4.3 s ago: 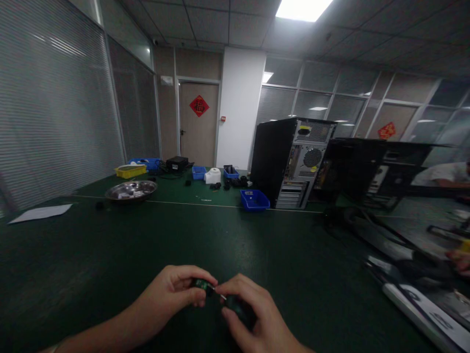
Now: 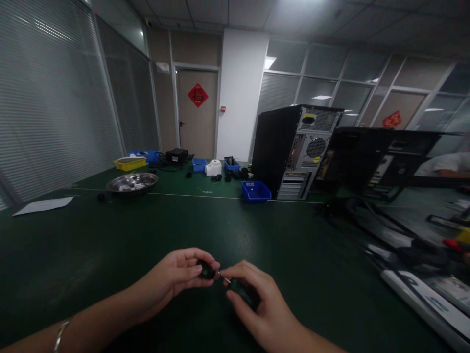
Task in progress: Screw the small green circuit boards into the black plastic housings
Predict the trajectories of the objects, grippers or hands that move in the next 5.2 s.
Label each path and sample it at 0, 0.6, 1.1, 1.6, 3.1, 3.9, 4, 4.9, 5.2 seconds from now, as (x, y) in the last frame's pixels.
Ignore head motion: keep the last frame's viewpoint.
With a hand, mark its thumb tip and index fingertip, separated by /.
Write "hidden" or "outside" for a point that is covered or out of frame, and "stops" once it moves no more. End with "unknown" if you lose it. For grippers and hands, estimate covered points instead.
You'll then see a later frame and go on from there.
black plastic housing with green circuit board: (206, 270) (160, 230) (140, 212) (202, 265) (211, 271) (206, 275) (207, 276) (203, 262) (208, 265)
right hand: (232, 294)/(220, 284) (232, 297)/(221, 276) (231, 301)/(220, 277) (233, 297)/(220, 280) (231, 301)/(216, 285) (229, 299)/(213, 296) (230, 300)/(214, 296) (231, 294)/(218, 281) (230, 295)/(217, 281)

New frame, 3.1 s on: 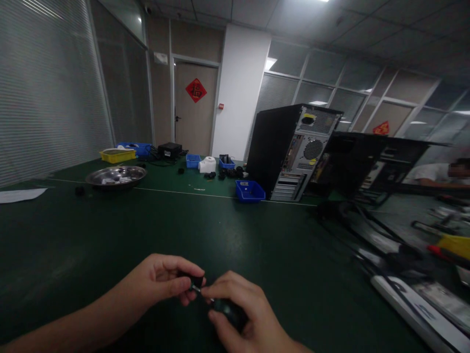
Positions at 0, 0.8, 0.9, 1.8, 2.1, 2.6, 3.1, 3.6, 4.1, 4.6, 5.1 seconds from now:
green-handled screwdriver: (222, 308) (220, 311) (219, 310) (220, 303) (220, 303) (219, 300) (219, 304) (221, 304) (217, 304) (223, 295) (225, 296)
black plastic housing with green circuit board: (193, 281) (187, 288) (188, 289) (185, 271) (191, 274) (192, 278) (192, 283) (191, 283) (194, 288) (184, 283) (195, 322)
left hand: (196, 284)/(203, 277) (195, 296)/(203, 284) (196, 295)/(203, 283) (192, 274)/(196, 253) (196, 288)/(207, 270) (195, 286)/(210, 268) (195, 287)/(208, 272) (194, 289)/(208, 275) (199, 282)/(207, 281) (193, 281)/(196, 275) outside/(211, 306)
right hand: (214, 317)/(198, 299) (213, 316)/(193, 313) (213, 317)/(194, 313) (215, 310)/(200, 295) (214, 311)/(200, 294) (214, 309)/(198, 295) (213, 314)/(198, 298) (213, 311)/(201, 298) (212, 314)/(198, 305) (216, 302)/(204, 289) (217, 302)/(206, 286)

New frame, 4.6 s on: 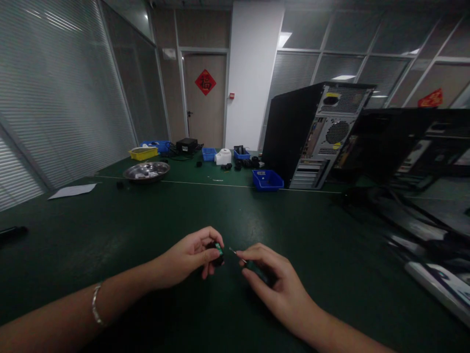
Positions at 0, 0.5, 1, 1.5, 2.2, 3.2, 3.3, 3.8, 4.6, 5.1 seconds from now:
green-handled screwdriver: (251, 265) (253, 266) (248, 280) (249, 280) (251, 275) (250, 278) (253, 269) (254, 270) (252, 281) (255, 274)
black plastic housing with green circuit board: (217, 254) (229, 284) (228, 284) (228, 275) (224, 268) (225, 258) (225, 257) (233, 271) (234, 269) (189, 207)
left hand: (224, 253)/(226, 249) (232, 307)/(241, 274) (227, 294)/(234, 265) (225, 289)/(234, 263) (227, 289)/(233, 262) (228, 276)/(232, 250) (230, 276)/(232, 249) (236, 301)/(236, 264) (241, 284)/(253, 274) (190, 207)/(197, 202)
right hand: (245, 270)/(235, 260) (246, 270)/(236, 257) (235, 307)/(233, 283) (240, 301)/(233, 274) (246, 292)/(237, 280) (243, 290)/(239, 279) (243, 280)/(241, 270) (234, 279)/(235, 271) (234, 288)/(231, 272) (242, 277)/(232, 260)

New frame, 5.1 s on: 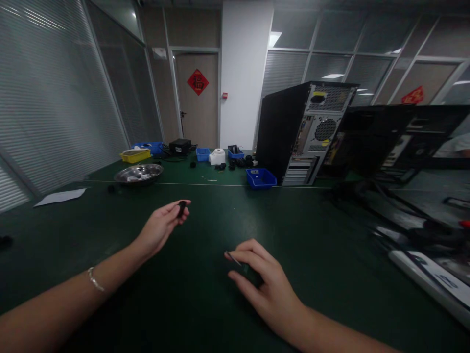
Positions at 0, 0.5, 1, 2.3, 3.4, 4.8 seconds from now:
green-handled screwdriver: (246, 271) (249, 261) (241, 261) (240, 267) (239, 269) (243, 268)
black plastic housing with green circuit board: (181, 208) (179, 208) (212, 249) (214, 254) (214, 250) (211, 249)
left hand: (183, 209)/(189, 202) (181, 207)/(188, 203) (214, 255)/(224, 249) (218, 259)/(227, 251) (220, 254)/(219, 245) (217, 253)/(229, 240)
right hand: (233, 274)/(223, 258) (237, 264)/(229, 253) (234, 265)/(222, 248) (234, 270)/(218, 252) (233, 272)/(217, 258) (239, 273)/(221, 254)

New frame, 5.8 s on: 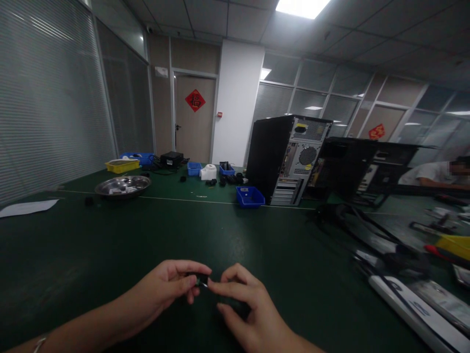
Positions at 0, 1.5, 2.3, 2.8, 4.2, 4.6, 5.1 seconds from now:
green-handled screwdriver: (229, 302) (230, 282) (228, 309) (232, 309) (230, 308) (225, 319) (227, 306)
black plastic housing with green circuit board: (201, 280) (193, 302) (200, 316) (201, 312) (205, 306) (209, 296) (200, 269)
left hand: (203, 281)/(212, 272) (200, 317)/(207, 311) outside/(209, 311) outside/(210, 307) (208, 345)/(214, 297) (214, 313)/(216, 298) (204, 269)/(211, 256)
right hand: (224, 309)/(204, 289) (228, 288)/(217, 270) (209, 342)/(217, 308) (212, 328)/(220, 307) (212, 319)/(220, 305) (211, 320)/(211, 315) (217, 306)/(215, 299)

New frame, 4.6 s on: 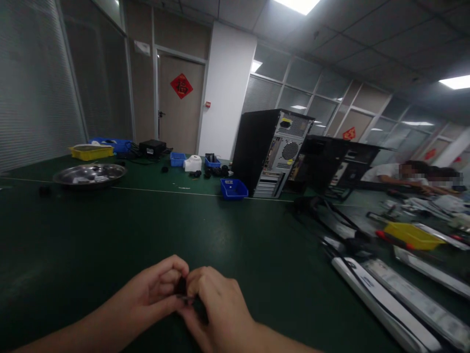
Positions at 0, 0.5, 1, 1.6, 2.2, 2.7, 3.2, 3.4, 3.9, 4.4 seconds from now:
green-handled screwdriver: (198, 307) (201, 295) (207, 282) (211, 271) (204, 282) (204, 284) (201, 289) (202, 289) (204, 283) (205, 279)
black plastic housing with green circuit board: (182, 287) (175, 261) (135, 218) (125, 215) (171, 272) (176, 273) (173, 281) (174, 276) (169, 264) (166, 260)
left hand: (187, 303)/(190, 288) (179, 261)/(188, 247) (137, 218)/(144, 211) (128, 212)/(138, 207) (177, 278)/(188, 263) (178, 274)/(187, 268) (177, 277)/(186, 273) (177, 276)/(185, 270) (174, 271)/(172, 255) (175, 271)/(177, 259)
right hand: (184, 310)/(184, 305) (191, 296)/(188, 290) (198, 284)/(193, 285) (200, 274)/(196, 266) (193, 282)/(180, 279) (195, 286)/(181, 274) (191, 289)/(178, 279) (192, 289)/(178, 279) (194, 285)/(182, 274) (196, 282)/(187, 271)

